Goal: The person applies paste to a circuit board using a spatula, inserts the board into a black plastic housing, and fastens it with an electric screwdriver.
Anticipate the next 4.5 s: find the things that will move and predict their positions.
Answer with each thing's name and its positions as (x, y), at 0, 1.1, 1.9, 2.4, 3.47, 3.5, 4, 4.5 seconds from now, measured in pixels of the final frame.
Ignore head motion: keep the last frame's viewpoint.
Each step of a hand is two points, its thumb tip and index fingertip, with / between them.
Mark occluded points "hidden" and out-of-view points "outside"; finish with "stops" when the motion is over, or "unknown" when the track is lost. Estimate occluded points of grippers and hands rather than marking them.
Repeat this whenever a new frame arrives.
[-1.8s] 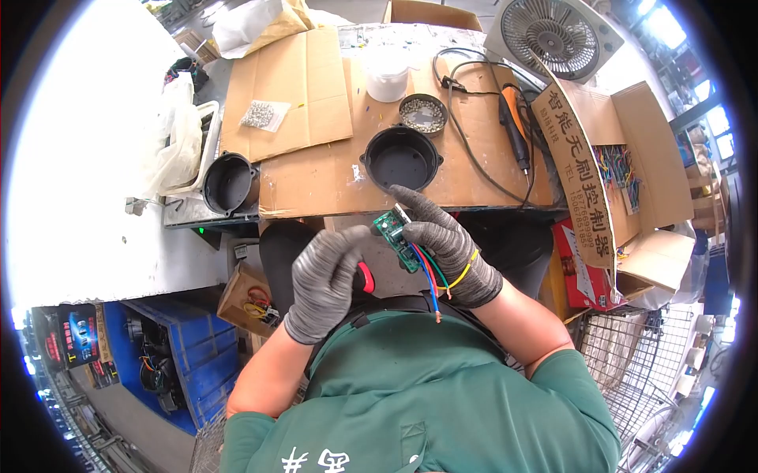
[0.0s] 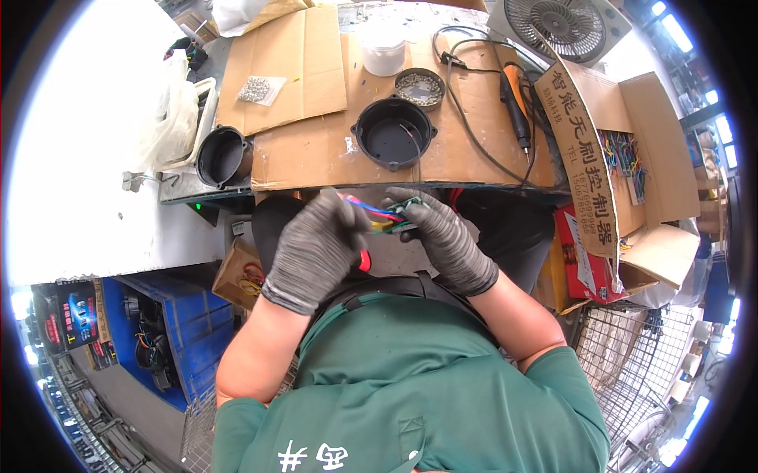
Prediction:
green circuit board with colored wires: (400, 216) (405, 229) (392, 238) (358, 194) (334, 186) (333, 186) (331, 174) (340, 185)
pink plastic spatula: (409, 41) (409, 41) (409, 41) (409, 41) (404, 30) (405, 29) (411, 23) (398, 39)
left hand: (343, 209)/(346, 217) (369, 204)/(369, 197) (374, 244)/(390, 197) (364, 220)/(351, 182) (322, 191)/(340, 185) (321, 191)/(340, 185) (317, 182)/(339, 175) (323, 192)/(345, 182)
right hand: (412, 206)/(390, 195) (429, 206)/(398, 207) (406, 207)/(389, 229) (374, 146)/(371, 167) (405, 28)/(406, 30) (406, 26)/(408, 28) (434, 17)/(433, 21) (399, 36)/(401, 41)

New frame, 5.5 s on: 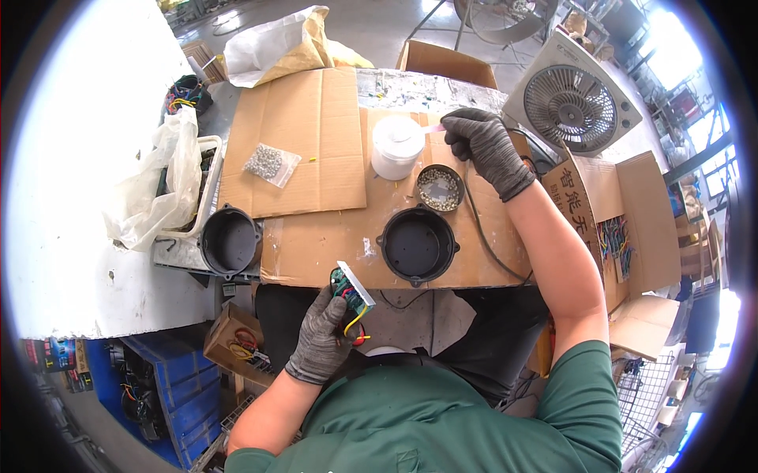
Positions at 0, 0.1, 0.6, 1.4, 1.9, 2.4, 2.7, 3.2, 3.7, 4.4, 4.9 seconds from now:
green circuit board with colored wires: (351, 287) (350, 287) (347, 279) (363, 298) (364, 299) (351, 298) (359, 280) (409, 262) (428, 245) (421, 254) (417, 259)
pink plastic spatula: (426, 130) (427, 127) (432, 200) (401, 273) (402, 276) (427, 136) (427, 147) stops
left hand: (351, 307)/(353, 284) (344, 299)/(351, 279) (340, 300)/(346, 269) (354, 301)/(374, 277) (349, 297)/(375, 275) (333, 300)/(357, 273) (343, 294)/(357, 266) (411, 287)/(405, 277) (397, 283)/(392, 264) (402, 267)/(416, 245) (399, 263)/(410, 246)
right hand: (446, 121)/(443, 125) (454, 117)/(449, 121) (472, 196)/(459, 189) (439, 255)/(425, 247) (432, 263)/(422, 256) (445, 138)/(434, 136) (433, 149)/(437, 140) (437, 290)/(418, 289) (446, 270)/(427, 275) (474, 271)/(463, 264) (493, 265)/(486, 257)

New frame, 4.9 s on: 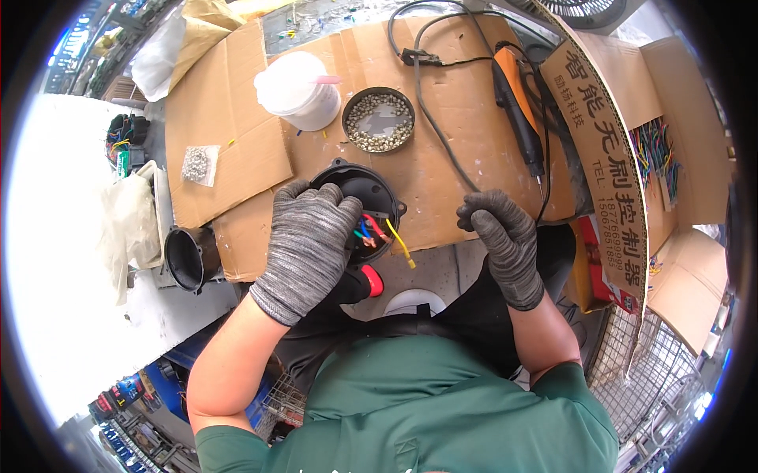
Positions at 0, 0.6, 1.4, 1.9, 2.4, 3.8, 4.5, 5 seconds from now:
orange and black electric screwdriver: (518, 106) (521, 100) (517, 119) (498, 259) (492, 268) (478, 157) (479, 126) (457, 127)
left hand: (346, 235)/(353, 211) (373, 130)/(386, 124) (312, 151)/(321, 142) (367, 323)/(368, 314) (360, 319)/(366, 304) (353, 242)/(356, 206) (362, 220)/(363, 200) (356, 211)/(358, 191)
right hand: (476, 214)/(468, 201) (518, 172)/(515, 158) (505, 171)/(492, 138) (519, 313)/(495, 203) (494, 323)/(493, 193) (391, 210)/(408, 80) (355, 196)/(378, 93) (342, 204)/(349, 162)

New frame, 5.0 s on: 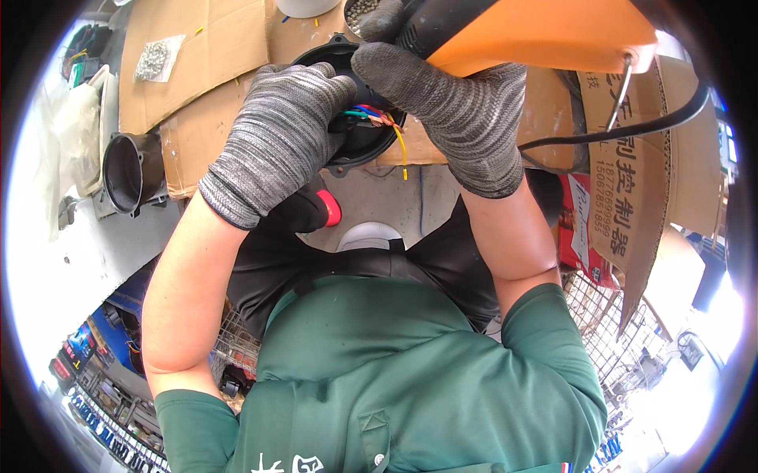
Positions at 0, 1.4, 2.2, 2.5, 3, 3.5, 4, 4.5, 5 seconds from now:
green circuit board with colored wires: (365, 118) (353, 117) hidden hidden (348, 114) (349, 115) (348, 113) (354, 115) (354, 115)
round black plastic housing: (347, 104) (345, 120) (347, 128) (346, 128) (347, 126) (345, 125) (343, 124) (343, 108) (343, 108)
orange and black electric screwdriver: (503, 30) (378, 23) (364, 16) (362, 14) (367, 14) (382, 19) (379, 16) (664, 103) (635, 78)
left hand: (342, 109)/(350, 85) (341, 116)/(342, 82) (346, 114)/(345, 82) (345, 111)/(344, 82) (340, 113)/(344, 78) (348, 119)/(347, 79) (343, 116)/(341, 85) (352, 28)/(377, 15) (387, 38)/(385, 36)
right hand: (351, 70)/(375, 18) (318, 93)/outside (305, 80)/outside (303, 78)/outside (303, 76)/outside (315, 58)/outside (320, 71)/(334, 32) unknown

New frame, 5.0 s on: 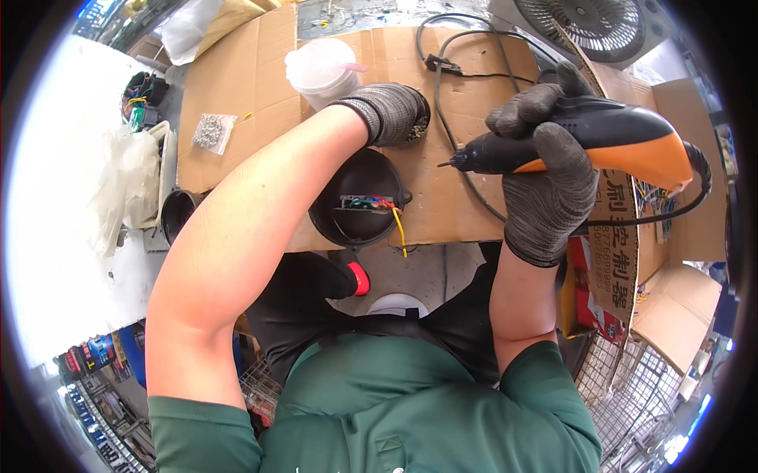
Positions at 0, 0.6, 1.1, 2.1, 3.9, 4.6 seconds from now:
round black plastic housing: (358, 199) (358, 199) (358, 199) (358, 199) (345, 203) (371, 231)
orange and black electric screwdriver: (574, 142) (567, 145) (552, 207) (429, 210) (339, 149) (317, 150)
left hand: (399, 130)/(399, 127) (392, 121)/(403, 118) (337, 165)/(345, 157) (333, 280)/(333, 251) (352, 211)/(336, 171) (356, 196)/(341, 156)
right hand: (549, 137)/(552, 66) (554, 141)/(560, 63) (608, 239)/(645, 121) (495, 223)/(481, 87) (296, 218)/(287, 128) (293, 207)/(279, 166)

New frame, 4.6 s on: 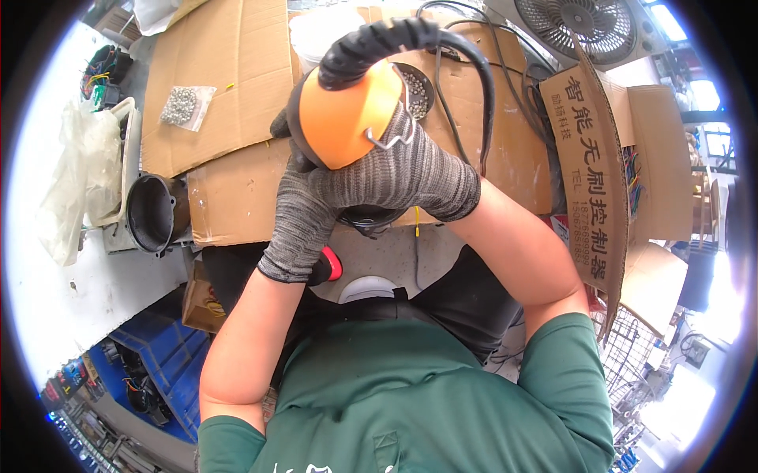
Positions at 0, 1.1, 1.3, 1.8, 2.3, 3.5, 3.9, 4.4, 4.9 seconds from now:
round black plastic housing: (370, 210) (362, 210) (360, 207) (357, 207) (355, 207) (359, 178) stops
orange and black electric screwdriver: (343, 118) (309, 112) (302, 108) (293, 110) (288, 106) (472, 114) (477, 124) (456, 128) (509, 131)
left hand: (350, 174)/(336, 131) (342, 175)/(334, 137) (341, 176)/(335, 138) (339, 175)/(332, 136) (342, 174)/(337, 136) (329, 183)/(328, 133) stops
right hand: (310, 183)/(295, 134) (312, 194)/(291, 122) (306, 193)/(289, 118) (298, 191)/(284, 109) (297, 190)/(282, 113) (391, 172)/(391, 95) (397, 184)/(392, 96) (367, 185)/(358, 109) (432, 172)/(424, 102)

